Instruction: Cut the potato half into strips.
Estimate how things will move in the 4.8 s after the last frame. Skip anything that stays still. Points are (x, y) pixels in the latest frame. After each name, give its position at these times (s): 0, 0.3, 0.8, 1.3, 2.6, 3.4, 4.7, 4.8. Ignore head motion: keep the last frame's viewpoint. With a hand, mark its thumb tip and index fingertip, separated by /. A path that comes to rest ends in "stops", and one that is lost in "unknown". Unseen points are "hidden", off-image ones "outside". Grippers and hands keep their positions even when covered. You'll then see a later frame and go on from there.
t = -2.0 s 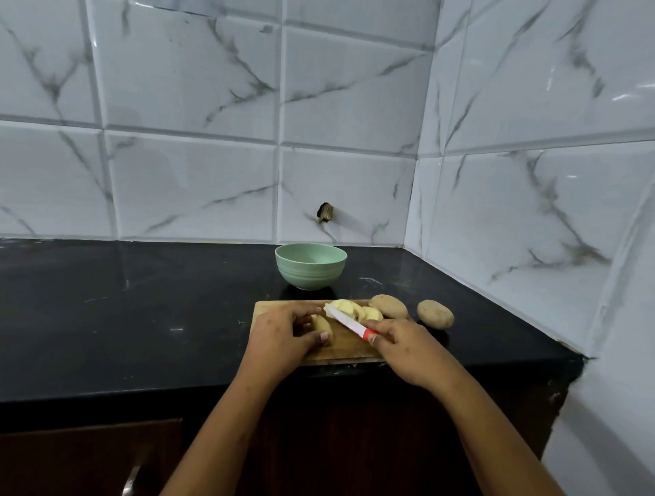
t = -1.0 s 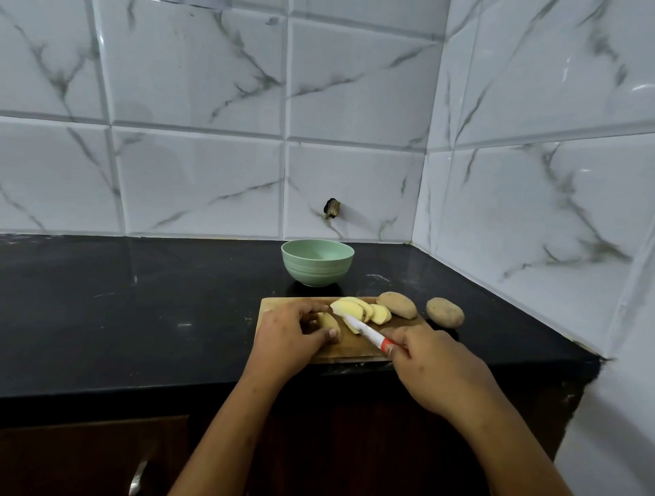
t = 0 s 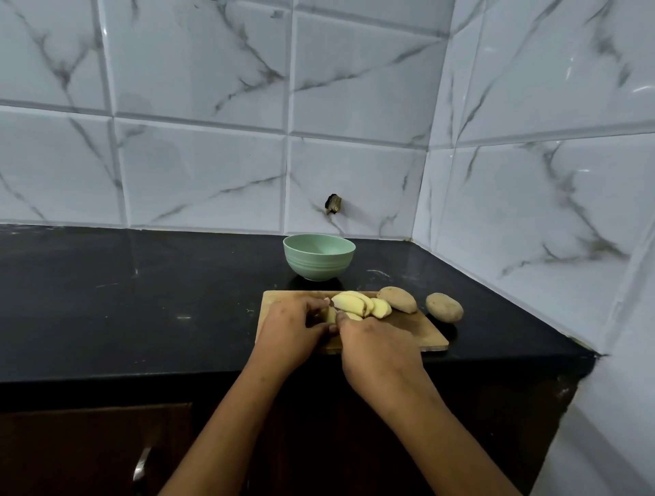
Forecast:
red-handled knife: (350, 331) (348, 335) (363, 311) (349, 318) (340, 330) hidden (384, 311) (384, 309)
left hand: (330, 323)/(331, 296) (336, 323)/(329, 292) (337, 323)/(332, 290) (337, 319)/(330, 290) (328, 323)/(330, 296) (324, 309)/(318, 300) (344, 328)/(330, 304) (343, 327)/(331, 304)
right hand: (352, 335)/(336, 303) (359, 348)/(345, 326) (368, 314)/(362, 292) (358, 317)/(349, 290) (350, 330)/(342, 325) (358, 341)/(353, 336) (395, 316)/(401, 329) (394, 314)/(399, 328)

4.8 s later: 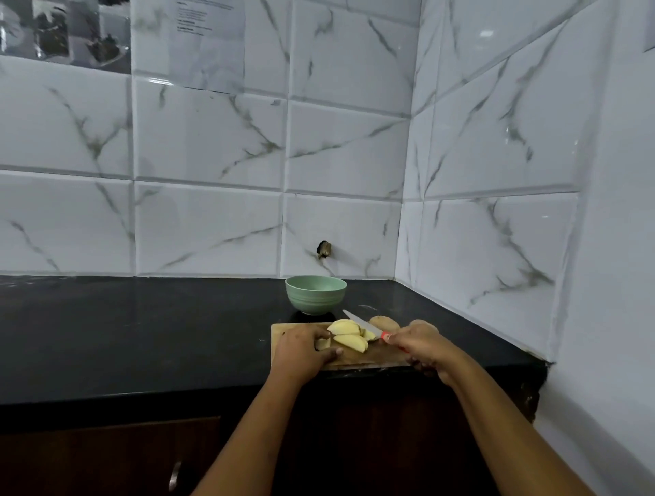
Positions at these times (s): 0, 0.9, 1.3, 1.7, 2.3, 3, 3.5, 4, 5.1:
red-handled knife: (375, 330) (362, 316) (375, 319) (382, 314) (357, 321) (337, 330) (341, 329) (344, 336) (336, 336)
half-moon potato slice: (351, 343) (356, 339) (370, 340) (378, 339) (382, 335) stops
left hand: (342, 347)/(331, 330) (336, 336)/(336, 318) (333, 337)/(334, 321) (326, 345)/(344, 330) (328, 345)/(336, 330) (337, 342)/(333, 332) (344, 336)/(327, 326) stops
right hand: (383, 334)/(387, 345) (364, 338)/(365, 325) (385, 341)/(389, 342) (383, 329)/(386, 320) (366, 324)/(361, 315) (343, 329)/(336, 310) (346, 321)/(337, 307) (353, 335)/(348, 334) (358, 354)/(340, 324)

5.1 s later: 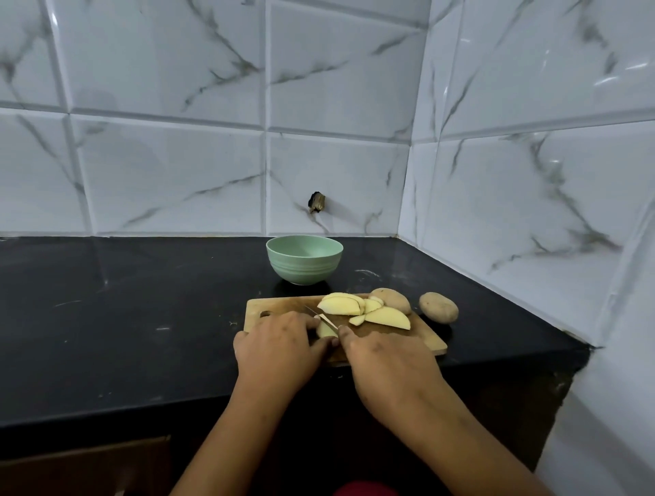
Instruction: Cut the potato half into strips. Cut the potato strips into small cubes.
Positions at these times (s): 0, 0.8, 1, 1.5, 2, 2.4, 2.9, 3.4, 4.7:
red-handled knife: (327, 322) (346, 321) (335, 330) (319, 320) (353, 342) (364, 314) (355, 294) (330, 304) (352, 333)
potato half: (325, 328) (324, 330) (324, 330) (316, 326) (318, 329) (307, 318) hidden hidden hidden
potato strip: hidden (333, 321) (333, 321) (333, 321) (333, 321) (333, 321) (330, 321) (328, 322) (326, 333)
potato strip: hidden hidden hidden hidden hidden (331, 324) (333, 325) (305, 307) (300, 307)
left hand: (337, 327)/(323, 321) (332, 325)/(317, 308) (331, 324)/(318, 308) (320, 320)/(317, 325) (324, 326)/(315, 316) (317, 312)/(312, 304) (350, 327)/(339, 314) (278, 308)/(303, 309) (327, 328)/(327, 324)
right hand: (356, 348)/(333, 306) (362, 321)/(346, 288) (351, 338)/(337, 294) (338, 339)/(324, 313) (366, 336)/(347, 327) (376, 316)/(364, 301) (353, 313)/(361, 326) (341, 321)/(342, 319) (367, 372)/(351, 317)

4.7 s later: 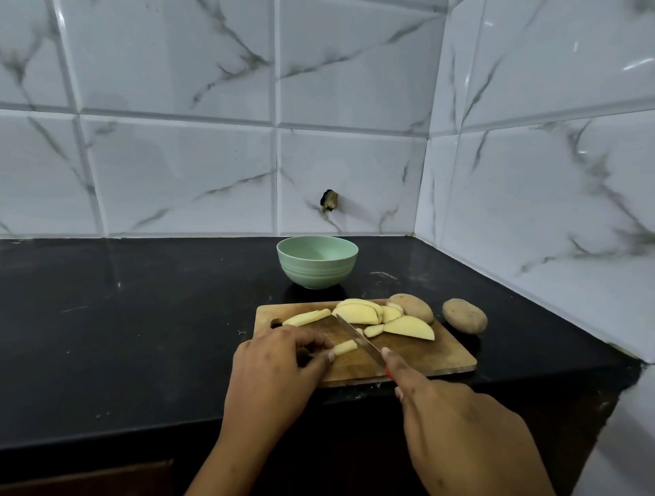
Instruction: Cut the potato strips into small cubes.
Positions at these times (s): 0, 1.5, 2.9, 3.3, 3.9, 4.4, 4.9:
red-handled knife: (370, 348) (333, 359) (401, 346) (432, 295) (360, 290) (427, 269) (406, 289)
half-moon potato slice: (409, 327) (409, 327) (409, 327) (410, 328) (373, 314) (375, 322) (375, 322)
potato strip: (342, 349) (320, 355) hidden hidden hidden hidden hidden
bunch of small potato cubes: hidden (339, 345) (347, 351) (354, 348) (395, 353) (433, 343) (427, 342)
left hand: (343, 341)/(342, 337) (320, 357)/(316, 348) (341, 349)/(346, 316) (363, 348)/(372, 328) (392, 350)/(402, 335) (442, 346)/(431, 325) (312, 308)/(317, 296)
right hand: (388, 393)/(370, 330) (364, 429)/(337, 345) (416, 366)/(395, 324) (425, 328)/(440, 331) (371, 317)/(373, 301) (423, 298)/(424, 294) (421, 296)/(410, 309)

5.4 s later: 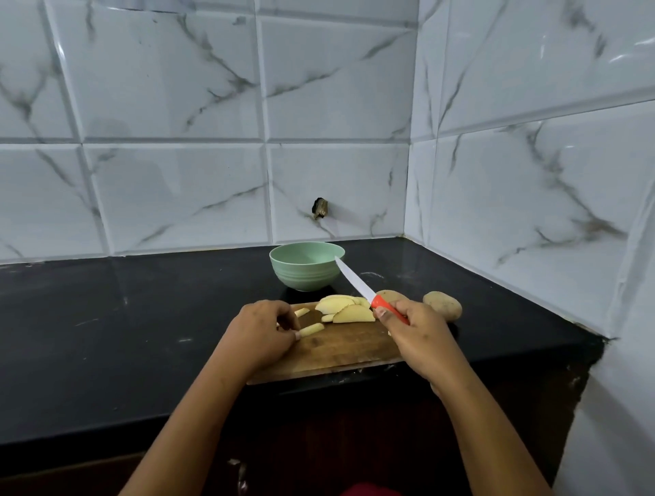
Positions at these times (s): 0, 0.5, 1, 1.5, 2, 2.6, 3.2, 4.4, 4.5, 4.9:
red-handled knife: (370, 295) (372, 347) (385, 351) (388, 350) (385, 350) (374, 350) (368, 351) (383, 351) (393, 341) (372, 351)
potato strip: (309, 330) (345, 341) (367, 342) (370, 340) (368, 335) (355, 339) (349, 342) hidden hidden hidden
potato strip: (301, 312) (301, 312) (301, 312) (301, 312) (301, 312) (301, 312) (301, 312) (297, 311) (297, 312) (330, 342)
left hand: (301, 331)/(302, 330) (339, 339)/(349, 329) (362, 336)/(367, 334) (366, 328)/(372, 326) (368, 326)/(372, 324) (350, 333)/(359, 325) (349, 336)/(358, 332) (296, 312)/(300, 291) (293, 313)/(299, 303) (329, 329)/(334, 322)
right hand: (377, 301)/(373, 316) (384, 359)/(370, 316) (421, 431)/(398, 350) (418, 404)/(396, 340) (414, 410)/(392, 342) (396, 408)/(381, 345) (383, 387)/(368, 336) (398, 353)/(386, 317) (408, 346)/(395, 312) (388, 356)/(379, 320)

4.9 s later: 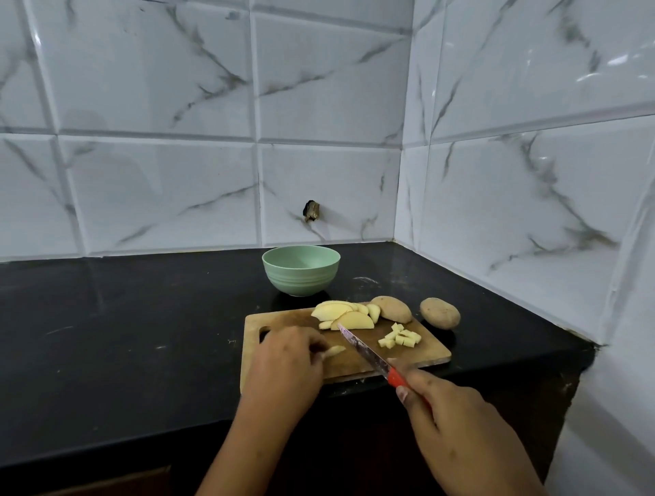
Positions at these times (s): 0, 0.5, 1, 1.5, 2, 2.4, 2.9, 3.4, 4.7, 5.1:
red-handled knife: (378, 361) (362, 362) (352, 360) (354, 363) (346, 362) (337, 366) (372, 355) (404, 338) (408, 357) (400, 362)
half-moon potato slice: (353, 321) (353, 321) (353, 321) (353, 321) (353, 321) (353, 321) (353, 321) (353, 321) (372, 325) (348, 323)
few small potato cubes: hidden hidden hidden (340, 344) (340, 344) (340, 344) (338, 346) (373, 346) (387, 341) (387, 341)
left hand: (329, 337)/(334, 330) (338, 336)/(344, 327) (336, 338)/(338, 337) (332, 339)/(336, 339) (329, 342)/(336, 336) (319, 349)/(317, 345) (337, 344)/(330, 329) (369, 335)/(376, 330) (363, 320)/(362, 310) (333, 308)/(347, 299)
right hand: (395, 367)/(384, 329) (390, 430)/(372, 355) (381, 413)/(359, 347) (373, 413)/(357, 351) (370, 403)/(350, 346) (367, 425)/(344, 351) (391, 366)/(377, 323) (420, 342)/(408, 303) (425, 368)/(413, 330) (419, 365)/(401, 334)

